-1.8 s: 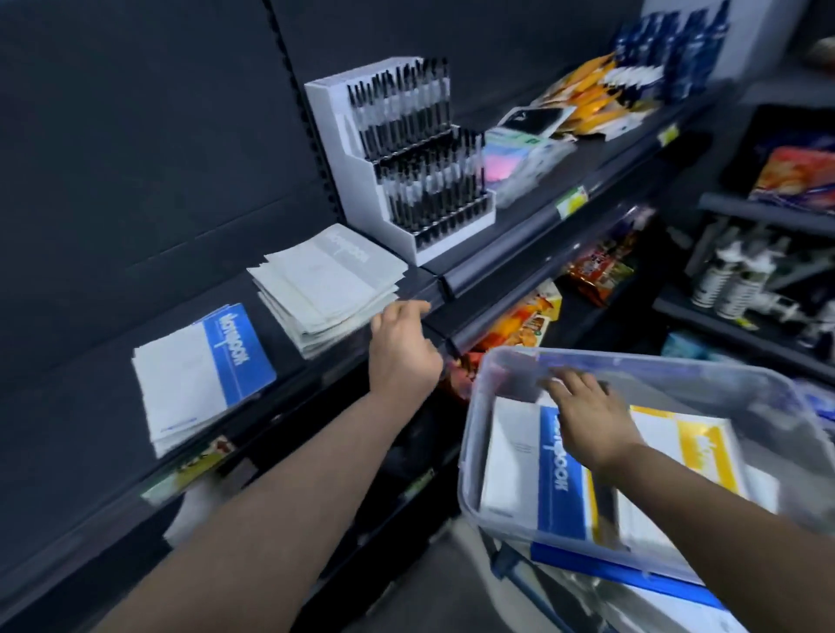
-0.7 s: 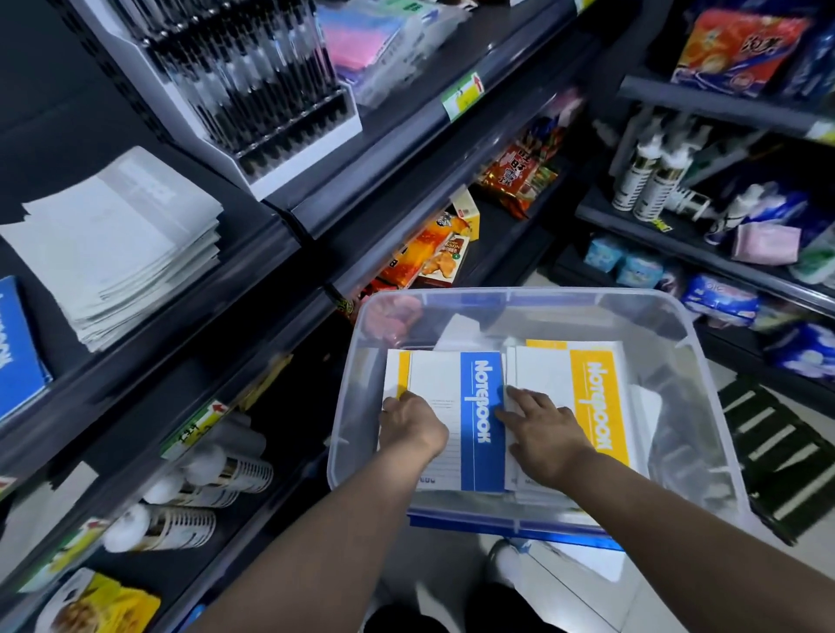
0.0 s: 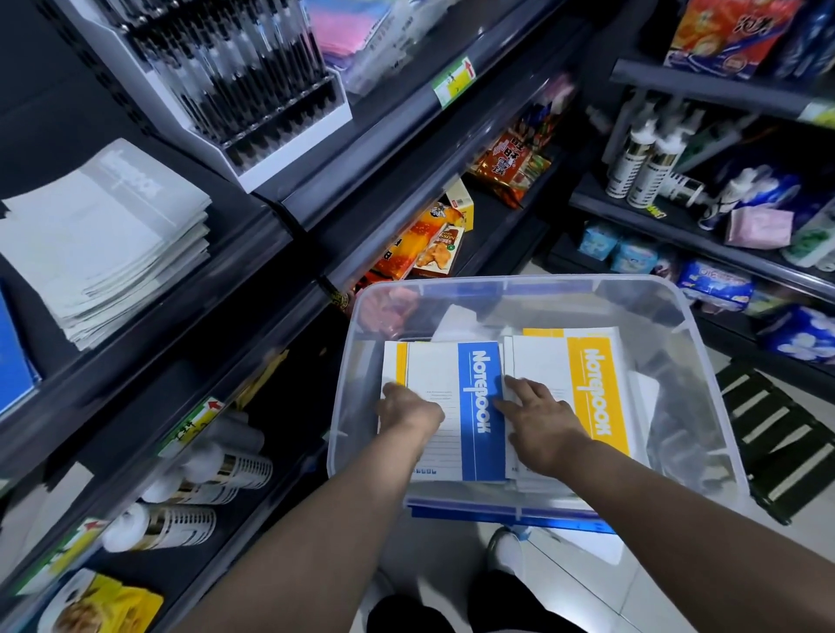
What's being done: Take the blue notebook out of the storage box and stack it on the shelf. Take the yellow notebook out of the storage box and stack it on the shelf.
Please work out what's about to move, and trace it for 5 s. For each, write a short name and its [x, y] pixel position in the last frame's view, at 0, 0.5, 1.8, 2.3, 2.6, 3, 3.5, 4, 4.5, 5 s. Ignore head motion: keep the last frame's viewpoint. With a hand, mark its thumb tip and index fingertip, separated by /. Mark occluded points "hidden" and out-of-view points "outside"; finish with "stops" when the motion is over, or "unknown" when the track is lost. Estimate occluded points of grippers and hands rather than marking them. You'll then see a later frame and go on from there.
blue and white notebook: [455, 411] [410, 363] outside outside stops
bunch of yellow and white notebooks: [570, 403] [570, 403] [570, 403] [570, 403] [570, 403] [570, 403] [570, 398] [459, 376] [462, 392] [459, 358]
bunch of yellow and white notebooks: hidden hidden hidden hidden hidden hidden hidden [565, 422] [558, 426] [577, 398]
left hand: [435, 413]/[406, 395] [395, 343]/[383, 323] outside [221, 339]/[233, 299] [407, 391]/[410, 362] [503, 411]/[497, 402] [529, 399]/[506, 383] [414, 364]/[409, 337] [426, 377]/[421, 354] [414, 339]/[414, 300]
right hand: [511, 428]/[491, 387] [515, 425]/[493, 389] [305, 394]/[277, 373] [423, 407]/[395, 381] [548, 430]/[529, 405] [616, 442]/[604, 397] [610, 437]/[593, 390] [590, 430]/[605, 388] [578, 419]/[604, 378] [600, 394]/[594, 327]

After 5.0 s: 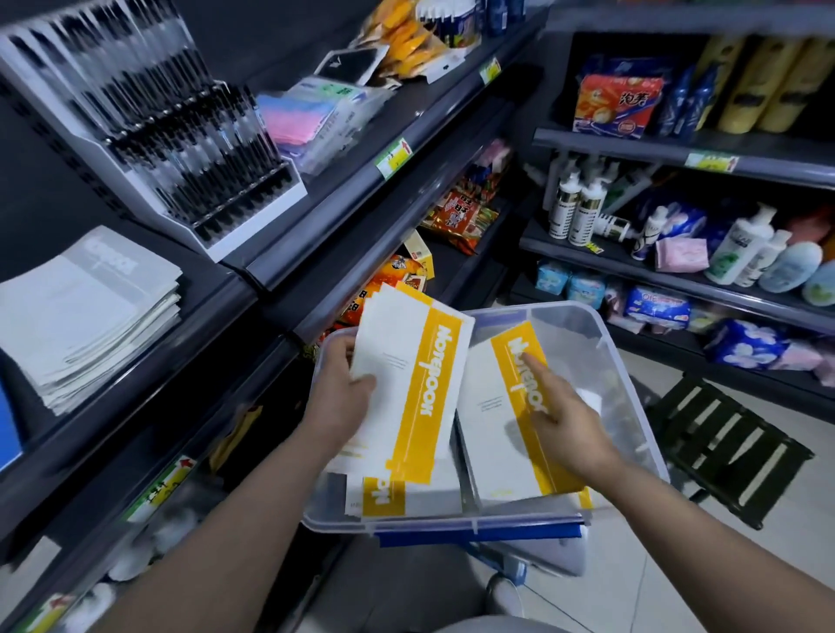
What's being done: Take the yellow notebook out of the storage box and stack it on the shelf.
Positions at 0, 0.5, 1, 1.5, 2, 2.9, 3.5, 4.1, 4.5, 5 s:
bunch of yellow and white notebooks: [404, 388] [112, 309] outside outside outside stops
bunch of yellow and white notebooks: [515, 415] [377, 306] outside outside outside outside stops
white-backed notebook with yellow spine: hidden [519, 442] [519, 442] [519, 442] [519, 442] [519, 442] [519, 442] [519, 442] [495, 443] [467, 430]
left hand: [368, 377]/[364, 342] [61, 330]/outside outside outside outside outside [366, 392]/[378, 357] [432, 409]/[434, 383] [411, 410]/[414, 381] [460, 365]/[449, 392]
right hand: [537, 410]/[523, 351] [420, 315]/[414, 230] outside outside outside outside [528, 417]/[528, 382] [531, 448]/[554, 404] [515, 431]/[536, 418] [500, 410]/[476, 404]

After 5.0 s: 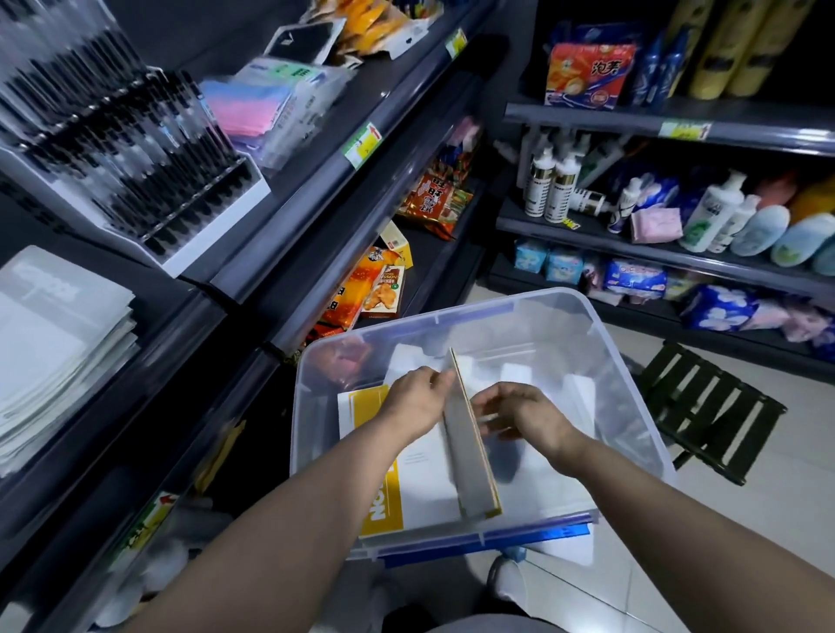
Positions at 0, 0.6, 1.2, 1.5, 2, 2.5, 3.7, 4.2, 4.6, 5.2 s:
white-backed notebook with yellow spine: [471, 437] [512, 415] [491, 436] [490, 444] [494, 445] [497, 444] outside outside outside outside
bunch of yellow and white notebooks: [407, 467] [407, 467] [408, 452] [429, 447] [435, 447] [436, 443] outside outside outside hidden
left hand: [456, 367]/[445, 393] [366, 419]/[358, 400] [390, 460]/[363, 445] [420, 439]/[393, 439] [420, 448]/[403, 447] [408, 439]/[371, 419] unknown
right hand: [501, 410]/[477, 407] [543, 407]/[537, 363] [526, 421]/[517, 375] [526, 431]/[523, 378] [529, 438]/[531, 380] [532, 434]/[529, 378] outside outside outside outside

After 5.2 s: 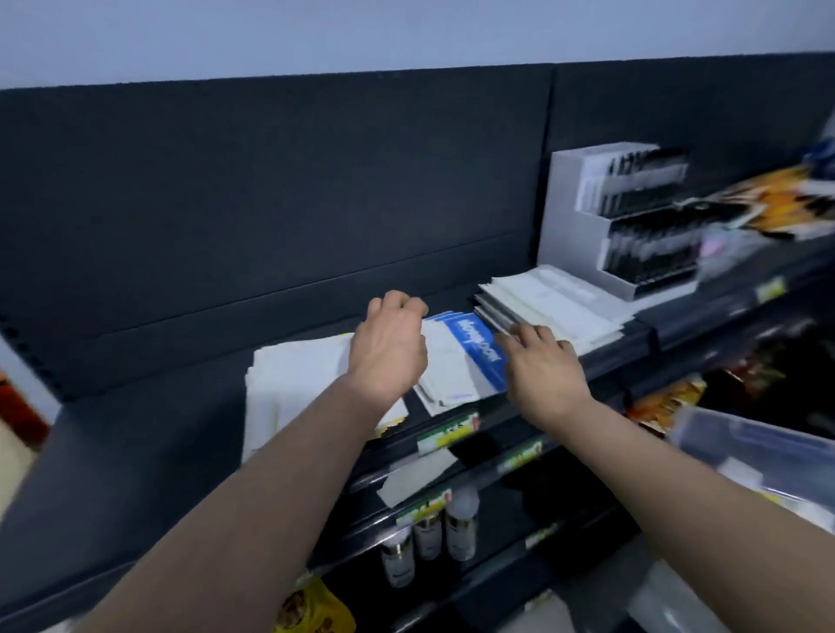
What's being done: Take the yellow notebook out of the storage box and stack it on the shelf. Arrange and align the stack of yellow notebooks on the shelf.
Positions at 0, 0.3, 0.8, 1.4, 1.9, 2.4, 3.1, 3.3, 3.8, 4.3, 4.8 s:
bunch of yellow and white notebooks: hidden [750, 546] [750, 546] [760, 550] [800, 550] [736, 412] [337, 361] [325, 360] [327, 376] [338, 369] [345, 365]
left hand: [411, 329]/[420, 305] [646, 363]/[653, 336] [758, 494]/[746, 473] [732, 540]/[694, 523] [749, 528]/[751, 529] [692, 404]/[680, 384] [286, 359]/[294, 354] [278, 365]/[278, 369] [283, 371]/[279, 386] [299, 362]/[281, 368] [316, 346]/[289, 352]
right hand: [514, 368]/[498, 332] [752, 447]/[733, 409] outside outside/[825, 569] outside [775, 445]/[788, 392] [388, 350]/[383, 327] [372, 350]/[372, 347] [353, 373]/[362, 359] [350, 370]/[353, 357] [356, 373]/[360, 349]

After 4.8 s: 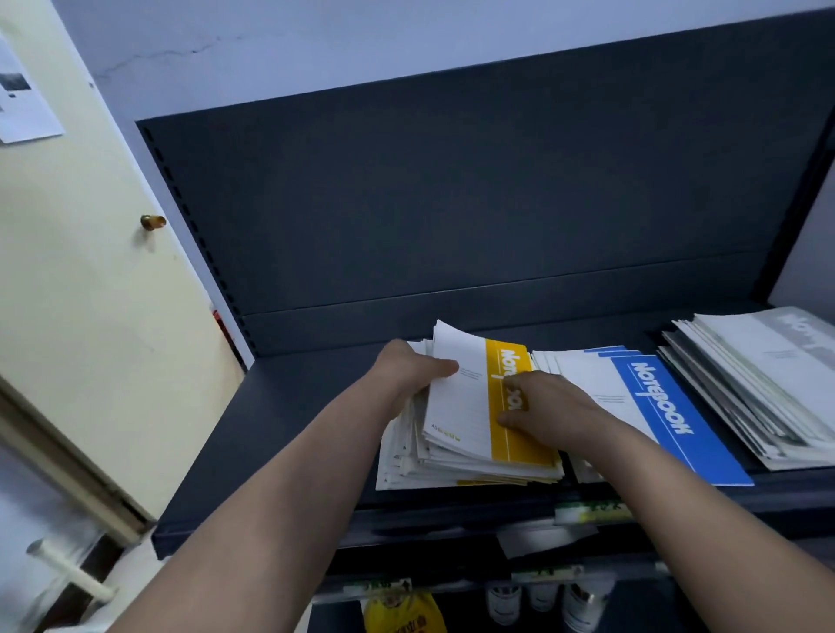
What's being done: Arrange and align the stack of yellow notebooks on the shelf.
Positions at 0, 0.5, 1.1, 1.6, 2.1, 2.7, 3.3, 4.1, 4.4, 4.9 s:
bunch of yellow and white notebooks: [484, 395] [487, 390] [341, 324] [241, 394] [246, 394] [258, 448] [270, 452] stops
bunch of yellow and white notebooks: hidden hidden [486, 403] [486, 403] [486, 403] [486, 403] [486, 403] [486, 403] [491, 395] [512, 328]
left hand: [456, 365]/[429, 363] [457, 361]/[450, 358] [308, 330]/[295, 280] [221, 408]/[190, 344] [230, 410]/[194, 353] [227, 444]/[236, 428] [271, 403]/[290, 379] [429, 376]/[412, 388] [449, 374]/[430, 361] [426, 331]/[413, 323]
right hand: [495, 408]/[503, 377] [495, 411]/[514, 353] [400, 343]/[425, 255] [310, 400]/[319, 325] [338, 403]/[332, 332] [323, 436]/[318, 436] [347, 415]/[349, 387] [508, 403]/[522, 392] [511, 407]/[522, 381] [553, 319]/[553, 275]

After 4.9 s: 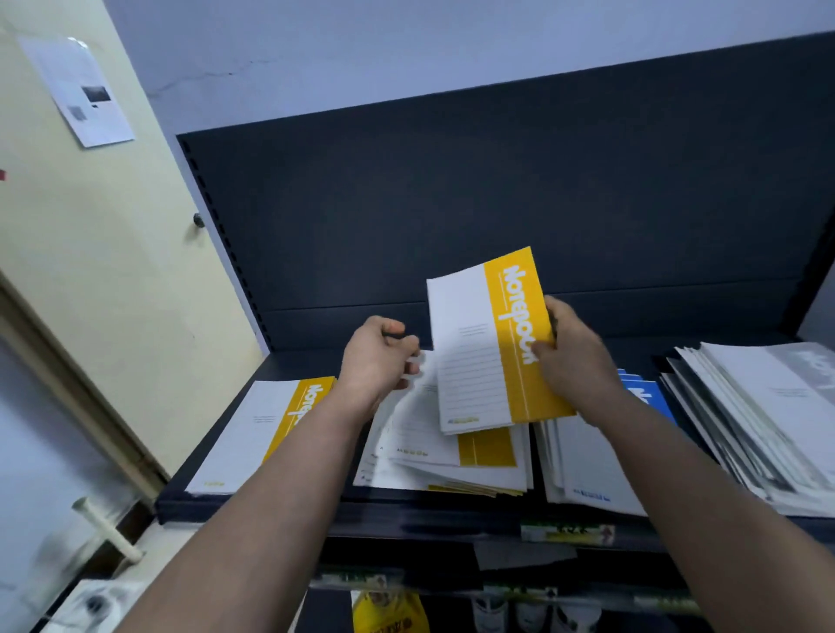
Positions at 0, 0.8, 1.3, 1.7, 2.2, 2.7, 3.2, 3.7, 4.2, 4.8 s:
bunch of yellow and white notebooks: [496, 342] [498, 386] [497, 394] [497, 406] [454, 339] [439, 336] [273, 370] [262, 430] stops
single yellow and white notebook: [437, 424] [391, 364] [444, 374] [492, 394] [454, 337] [439, 333] [270, 368] [260, 427] stops
left hand: [412, 338]/[402, 329] [351, 355]/[342, 352] [396, 367]/[393, 378] [454, 394]/[434, 387] [402, 352]/[395, 301] [388, 349]/[367, 295] [228, 366]/[224, 326] [226, 420]/[238, 407] [243, 405]/[246, 375] [418, 399]/[400, 398]
right hand: [536, 336]/[542, 293] [536, 379]/[541, 347] [533, 379]/[534, 353] [531, 393]/[536, 363] [493, 358]/[530, 284] [487, 354]/[511, 283] [329, 355]/[335, 314] [307, 423]/[294, 424] [303, 421]/[304, 410] [479, 420]/[497, 418]

